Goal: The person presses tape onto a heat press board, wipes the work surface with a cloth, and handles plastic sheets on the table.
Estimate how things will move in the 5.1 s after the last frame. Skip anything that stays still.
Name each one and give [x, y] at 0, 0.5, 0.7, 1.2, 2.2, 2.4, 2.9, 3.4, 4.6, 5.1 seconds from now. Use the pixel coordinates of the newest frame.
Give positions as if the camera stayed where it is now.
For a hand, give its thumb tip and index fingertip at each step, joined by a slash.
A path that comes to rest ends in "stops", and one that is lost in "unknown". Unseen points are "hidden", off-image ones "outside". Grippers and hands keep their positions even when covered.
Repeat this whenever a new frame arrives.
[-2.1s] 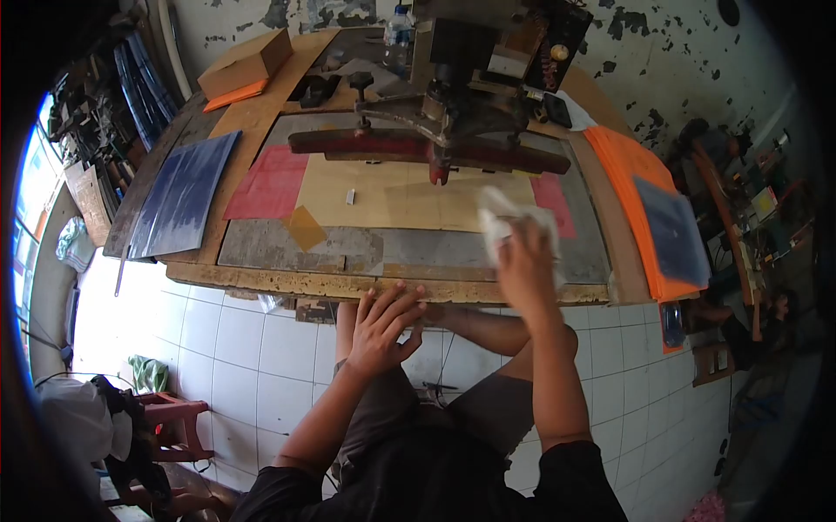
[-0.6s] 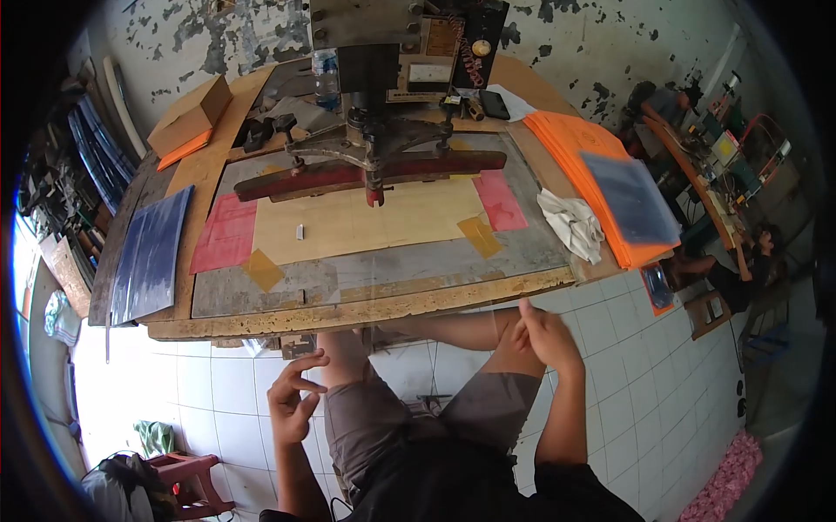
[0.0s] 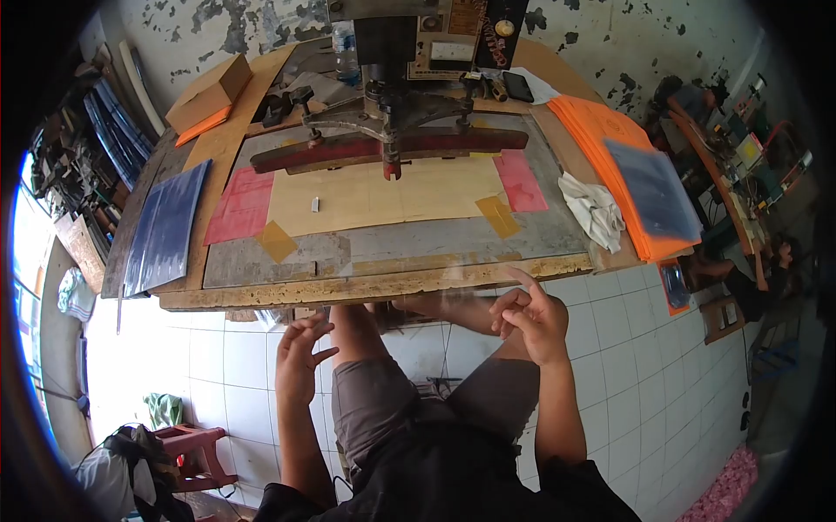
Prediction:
clear plastic sheet: [425, 320] [445, 320] [446, 316] [437, 308] [438, 309] [433, 311] [432, 310] [446, 312] [651, 190] [651, 190]
left hand: [309, 332]/[313, 320] [370, 327]/[366, 305] [357, 330]/[359, 320] [299, 304]/[291, 279] [299, 305]/[283, 277] [291, 305]/[273, 275] [305, 305]/[282, 285] [335, 303]/[312, 282] [342, 312]/[311, 292] [342, 311]/[313, 292]
right hand: [506, 313]/[506, 271] [516, 309]/[515, 264] [517, 306]/[526, 258] [521, 298]/[558, 254] [520, 310]/[559, 252] [521, 302]/[559, 242] [529, 286]/[556, 244] [541, 291]/[557, 257] [692, 218]/[696, 216] [697, 209]/[709, 218]

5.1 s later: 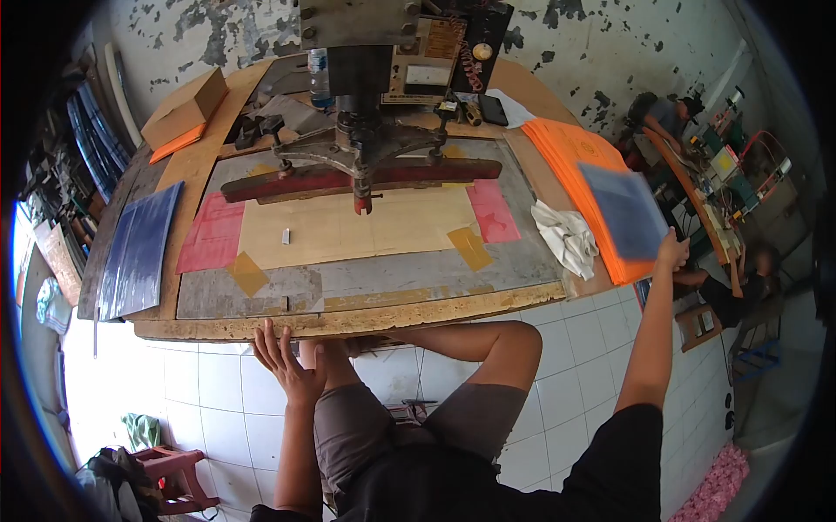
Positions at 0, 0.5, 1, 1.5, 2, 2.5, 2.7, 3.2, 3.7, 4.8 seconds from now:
clear plastic sheet: hidden [136, 256] [133, 257] [131, 259] [130, 260] [134, 260] [135, 260] [132, 260] [80, 240] [380, 388]
left hand: [315, 344]/[286, 327] [163, 217]/[156, 209] [172, 221]/[165, 213] [169, 221]/[166, 212] [167, 220]/[165, 213] [139, 218]/[144, 217] [128, 225]/[133, 226] [113, 232]/[121, 224] [63, 238]/[75, 227] outside
right hand: [672, 230]/[684, 237] [521, 247]/[522, 239] [535, 245]/[536, 240] [532, 247]/[532, 244] [530, 247]/[531, 245] [530, 247]/[531, 244] [530, 247]/[531, 245] [533, 246]/[532, 244] [517, 264]/[515, 255] [478, 329]/[473, 314]

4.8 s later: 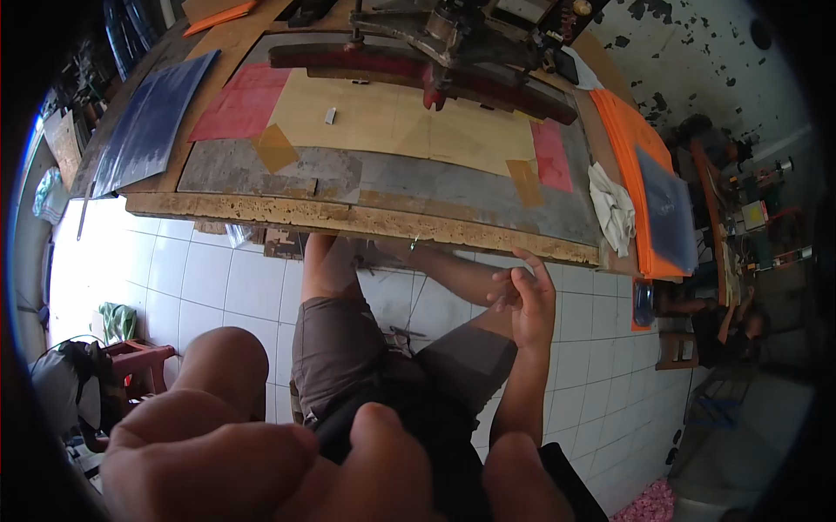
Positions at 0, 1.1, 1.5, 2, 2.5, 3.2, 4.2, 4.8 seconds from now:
white cloth: [611, 209] [611, 209] [611, 209] [611, 209] [605, 194] [451, 161] [465, 192] [551, 208]
clear plastic sheet: [418, 307] [406, 310] [423, 300] [440, 283] [446, 194] [440, 192] [449, 196] [451, 198]
left hand: [465, 499]/[509, 521] outside [376, 490]/outside [310, 427]/[305, 458] [394, 262]/[400, 221] [407, 276]/[426, 240] [401, 273]/[423, 239] [407, 278]/[426, 238]
right hand: [517, 269]/[513, 253] [519, 266]/[516, 249] [520, 264]/[518, 245] [527, 249]/[548, 226] [605, 204]/[619, 189] [447, 191]/[436, 164] [474, 218]/[465, 188] [526, 236]/[536, 207]

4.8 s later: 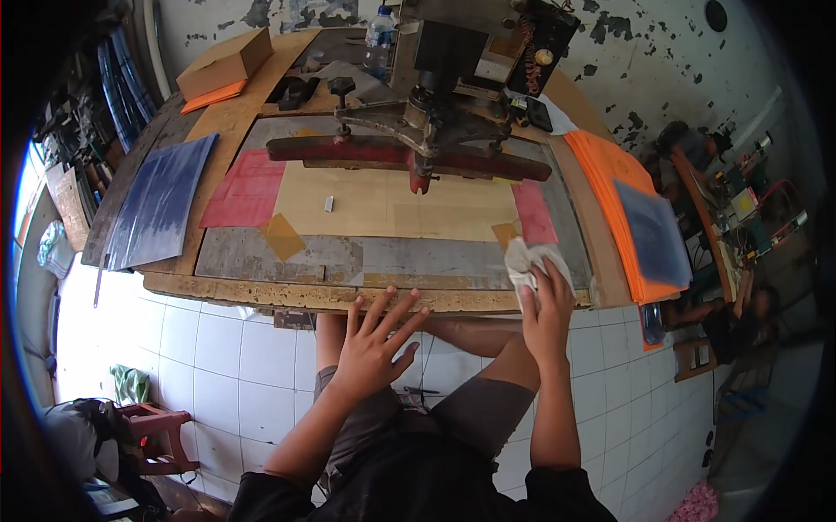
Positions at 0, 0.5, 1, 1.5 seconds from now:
white cloth: [536, 265] [503, 242] [490, 224] [416, 239]
clear plastic sheet: [444, 271] [444, 237] [433, 224] [418, 235]
left hand: [413, 345]/[426, 310] [420, 302]/[418, 270] [411, 287]/[407, 242] [399, 284]/[376, 207]
right hand: [516, 294]/[521, 267] [485, 253]/[489, 230] [477, 240]/[481, 217] [413, 260]/[406, 240]

